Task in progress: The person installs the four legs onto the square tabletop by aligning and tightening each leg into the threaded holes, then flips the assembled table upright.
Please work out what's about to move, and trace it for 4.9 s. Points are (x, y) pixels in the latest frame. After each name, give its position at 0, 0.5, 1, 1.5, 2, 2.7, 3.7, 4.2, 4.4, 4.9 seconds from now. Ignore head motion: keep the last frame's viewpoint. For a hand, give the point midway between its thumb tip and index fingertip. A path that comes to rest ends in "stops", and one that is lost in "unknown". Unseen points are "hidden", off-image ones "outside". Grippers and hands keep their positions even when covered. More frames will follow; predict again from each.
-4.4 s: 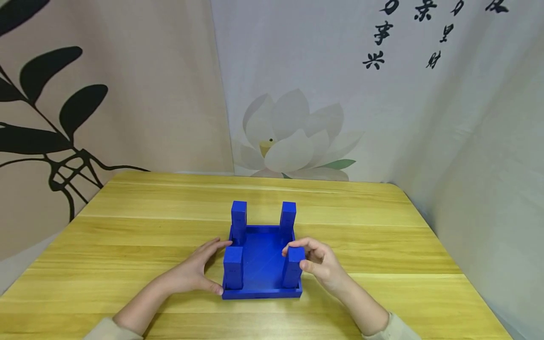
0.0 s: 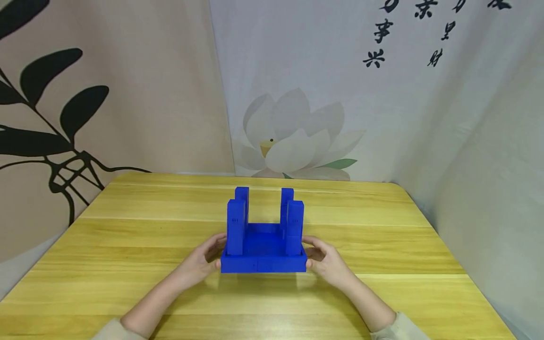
blue four-legged toy table: (264, 245) (265, 242) (266, 239) (268, 236) (269, 234) (270, 227) (277, 225) (281, 227) stops
left hand: (222, 245) (222, 241) (223, 236) (229, 242) (230, 237) (231, 231) (232, 218) (237, 210) (239, 209) (241, 203)
right hand: (298, 249) (298, 244) (295, 245) (297, 239) (297, 236) (300, 228) (312, 216) (317, 207) (317, 205) (315, 201)

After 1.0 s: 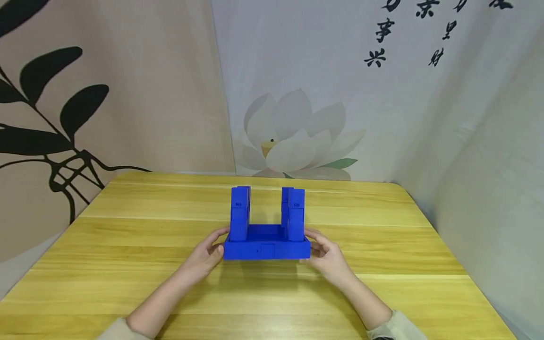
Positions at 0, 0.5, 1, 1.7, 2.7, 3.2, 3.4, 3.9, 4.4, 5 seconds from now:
blue four-legged toy table: (267, 238) (269, 235) (270, 234) (271, 226) (278, 225) (283, 226) (284, 227) (285, 226) (286, 227) (286, 231)
left hand: (224, 235) (230, 241) (231, 236) (232, 230) (234, 217) (239, 209) (240, 208) (243, 202) (246, 201) (247, 206)
right hand: (296, 245) (298, 239) (298, 235) (301, 228) (314, 215) (319, 207) (318, 204) (316, 200) (316, 200) (313, 205)

